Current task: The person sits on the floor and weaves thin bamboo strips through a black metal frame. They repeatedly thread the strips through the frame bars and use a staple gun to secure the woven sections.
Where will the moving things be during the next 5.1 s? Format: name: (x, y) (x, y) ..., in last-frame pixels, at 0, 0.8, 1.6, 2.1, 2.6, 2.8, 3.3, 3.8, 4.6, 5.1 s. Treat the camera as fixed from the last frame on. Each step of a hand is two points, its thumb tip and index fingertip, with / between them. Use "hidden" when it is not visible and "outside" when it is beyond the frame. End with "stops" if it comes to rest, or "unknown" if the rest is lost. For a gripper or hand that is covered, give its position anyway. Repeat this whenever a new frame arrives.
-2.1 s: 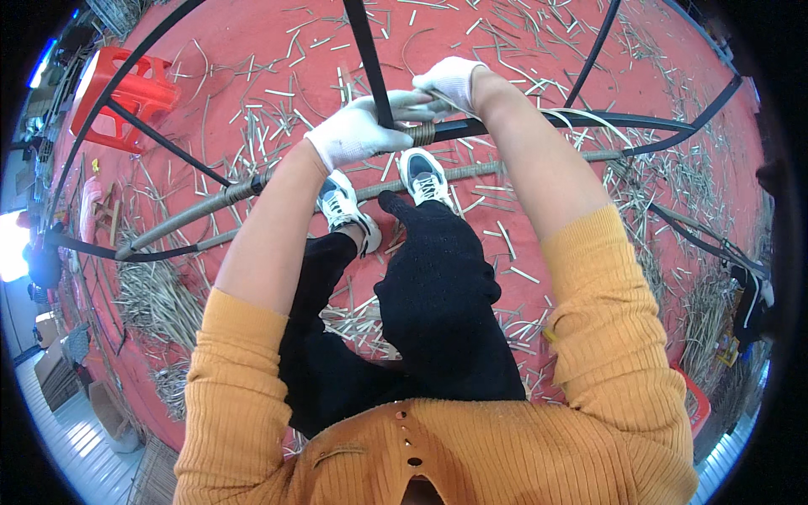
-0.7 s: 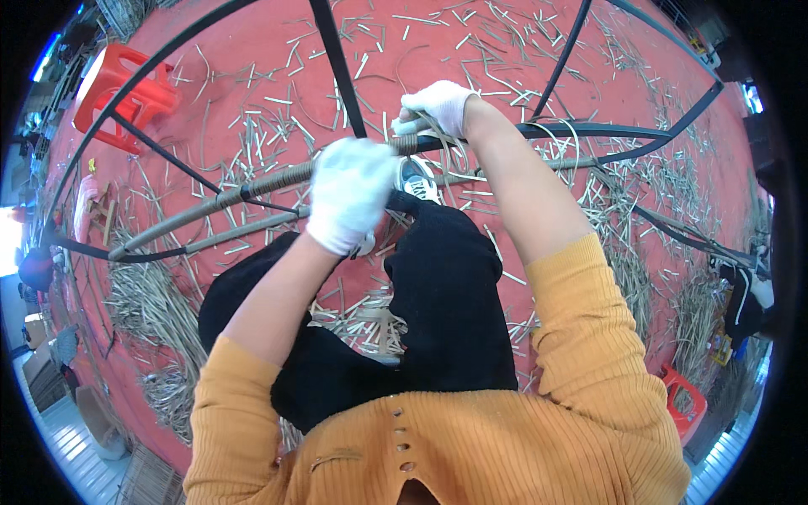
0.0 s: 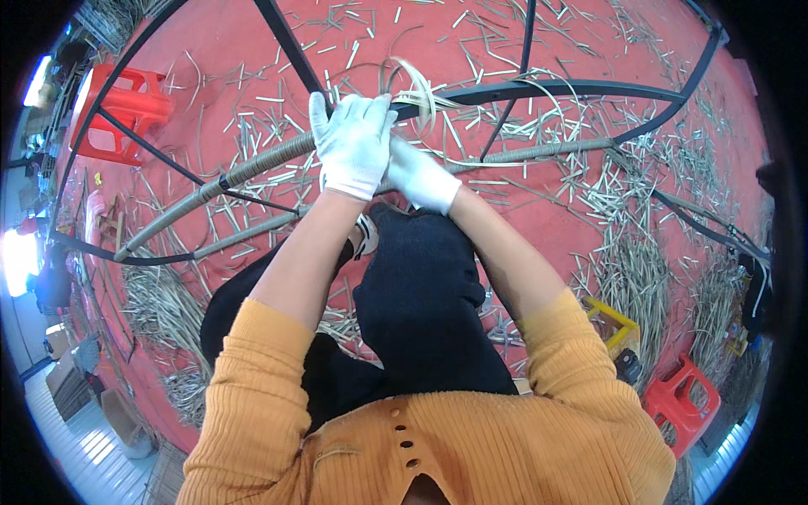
black metal frame: (404, 107) (408, 111) (413, 89) (401, 111) (394, 112) (404, 118) (402, 106) (413, 113) (416, 109) (387, 109)
bunch of thin bamboo strips: (417, 88) (434, 94) (477, 238) (407, 156) (388, 101) (426, 108) (482, 84) (516, 90) (469, 87) (450, 184)
left hand: (387, 117)/(386, 106) (390, 117)/(388, 109) (388, 95)/(386, 92) (379, 116)/(374, 113) (371, 133)/(372, 104) (387, 137)/(388, 111) (385, 121)/(382, 101) (392, 133)/(388, 106) (409, 120)/(402, 120) (370, 117)/(365, 106)
right hand: (382, 158)/(377, 151) (409, 124)/(402, 102) (516, 323)/(509, 336) (441, 153)/(439, 139) (379, 71)/(370, 90) (373, 67)/(377, 82) (393, 122)/(395, 115) (388, 61)/(389, 79) (421, 150)/(420, 158) (502, 278)/(508, 276)

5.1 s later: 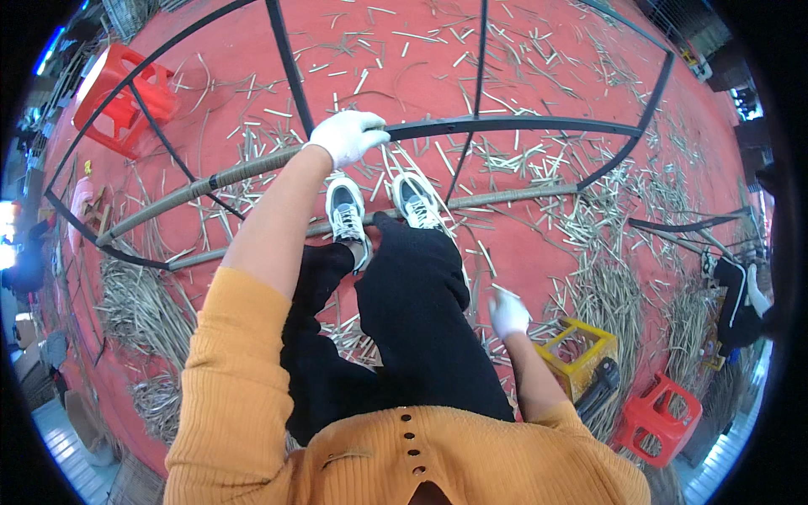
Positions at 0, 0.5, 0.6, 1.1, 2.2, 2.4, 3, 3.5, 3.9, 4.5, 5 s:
black metal frame: (401, 131) (396, 139) (397, 139) (400, 136) (412, 136) (414, 116) (416, 142) (424, 142) (424, 140) (429, 140) (434, 136)
bunch of thin bamboo strips: (442, 208) (396, 190) (393, 170) (466, 121) (448, 133) (464, 226) (415, 190) (412, 132) (478, 134) (501, 134) (508, 130)
left hand: (387, 137)/(381, 127) (382, 151)/(383, 132) (379, 151)/(379, 133) (397, 148)/(391, 133) (409, 143)/(403, 145) (407, 124)/(401, 117) (409, 154)/(404, 138) (408, 152)/(407, 133) (417, 149)/(407, 146) (423, 152)/(418, 138) (427, 147)/(419, 142)
right hand: (488, 295)/(492, 294) (384, 158)/(376, 166) (388, 166)/(381, 176) (407, 133)/(411, 122) (414, 162)/(411, 165) (501, 289)/(488, 305) (406, 159)/(399, 163) (414, 100)/(403, 119) (425, 156)/(433, 150) (422, 90)/(431, 95) (437, 187)/(431, 196)

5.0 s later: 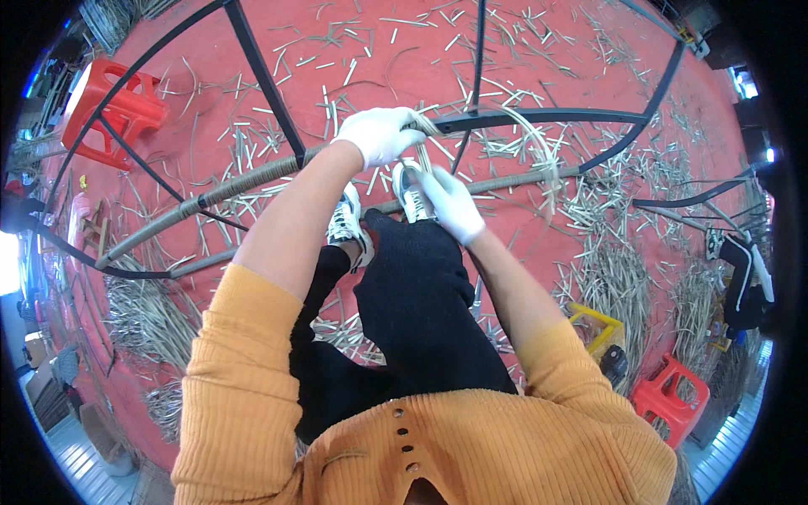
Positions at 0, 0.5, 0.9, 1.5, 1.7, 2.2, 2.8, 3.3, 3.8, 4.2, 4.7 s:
black metal frame: (427, 126) (431, 137) (424, 135) (430, 132) (433, 134) (439, 135) (405, 148) (404, 126) (400, 137) (405, 140) (408, 148)
bunch of thin bamboo strips: (505, 116) (433, 184) (407, 172) (473, 119) (472, 114) (513, 107) (469, 121) (434, 205) (396, 165) (418, 166) (400, 127)
left hand: (420, 138)/(411, 133) (423, 150)/(416, 141) (416, 143)/(409, 132) (425, 140)/(410, 135) (426, 143)/(413, 136) (427, 147)/(432, 128) (409, 154)/(401, 143) (395, 133)/(387, 128) (390, 152)/(389, 130) (390, 156)/(393, 135) (403, 165)/(403, 145)
right hand: (433, 179)/(427, 189) (451, 176)/(450, 161) (423, 159)/(410, 174) (429, 179)/(426, 168) (418, 153)/(418, 155) (418, 73)/(415, 88) (411, 165)/(403, 147) (466, 251)/(469, 256) (395, 157)/(386, 162) (427, 153)/(415, 169) (386, 103)/(394, 107)

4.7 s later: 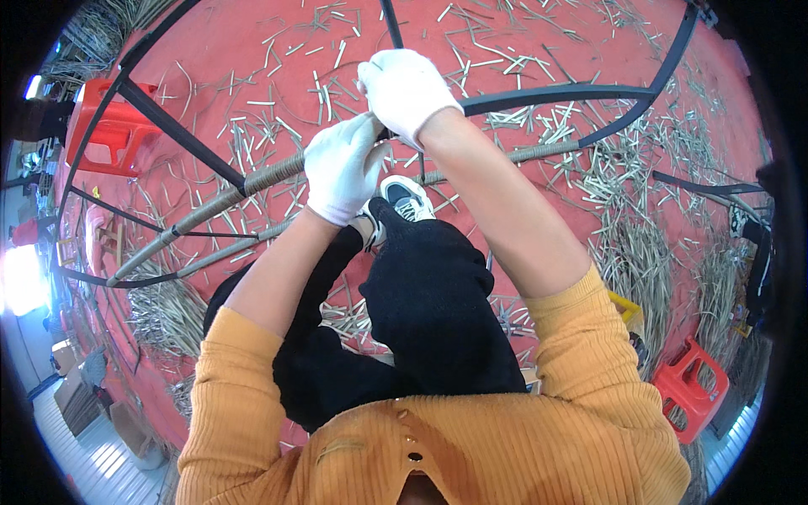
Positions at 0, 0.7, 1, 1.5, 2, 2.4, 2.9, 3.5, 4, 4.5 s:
black metal frame: (386, 129) (383, 121) (380, 124) (380, 121) (397, 121) (392, 124) (407, 114) (402, 113) (418, 116) (411, 141)
bunch of thin bamboo strips: (376, 107) (406, 160) (385, 150) (392, 148) (402, 151) (378, 104) (409, 72) (418, 164) (402, 97) (432, 115)
left hand: (383, 148)/(380, 126) (371, 131)/(366, 118) (372, 141)/(372, 112) (370, 140)/(376, 110) (393, 136)/(384, 117) (394, 137)/(381, 123) (403, 123)/(400, 121) (390, 131)/(380, 112) (408, 120)/(399, 109) (406, 119)/(408, 122)
right hand: (356, 85)/(369, 88) (419, 182)/(418, 168) (376, 134)/(370, 134) (398, 138)/(391, 152) (413, 137)/(404, 154) (374, 89)/(384, 88) (451, 120)/(437, 120) (409, 137)/(407, 151) (398, 66)/(404, 92) (404, 106)/(400, 106)

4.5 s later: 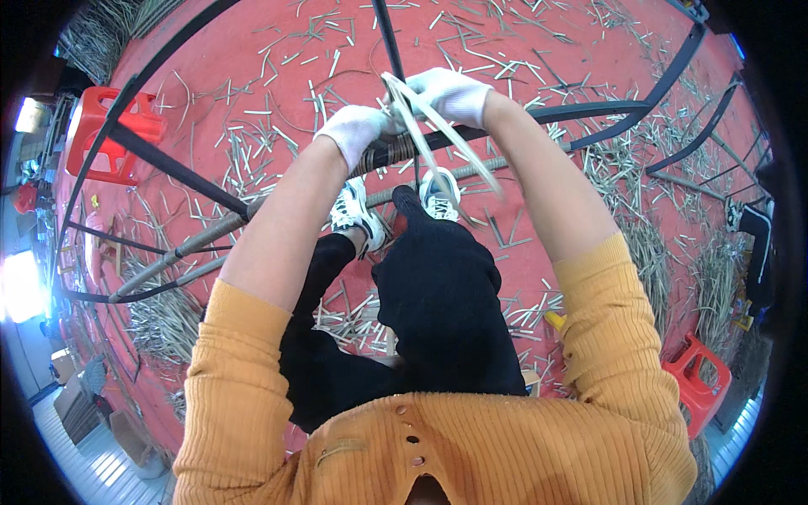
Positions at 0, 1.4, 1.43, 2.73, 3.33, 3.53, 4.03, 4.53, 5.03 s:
black metal frame: (404, 146) (385, 130) (385, 130) (390, 121) (391, 120) (394, 116) (393, 120) (392, 125) (404, 126)
bunch of thin bamboo strips: (423, 120) (369, 164) (369, 166) (434, 62) (396, 148) (390, 155) (403, 165) (410, 179) (387, 112)
left hand: (399, 125)/(401, 128) (382, 144)/(365, 153) (381, 144)/(364, 152) (384, 134)/(383, 114) (382, 130)/(380, 112) (379, 127)/(378, 111) (379, 137)/(378, 112) (375, 140)/(381, 115) (392, 145)/(387, 115)
right hand: (396, 112)/(392, 112) (381, 161)/(380, 156) (380, 160)/(378, 158) (463, 87)/(445, 85) (394, 162)/(394, 164) (397, 168)/(393, 168) (404, 178)/(401, 189) (386, 143)/(386, 148) (379, 76)/(371, 85)

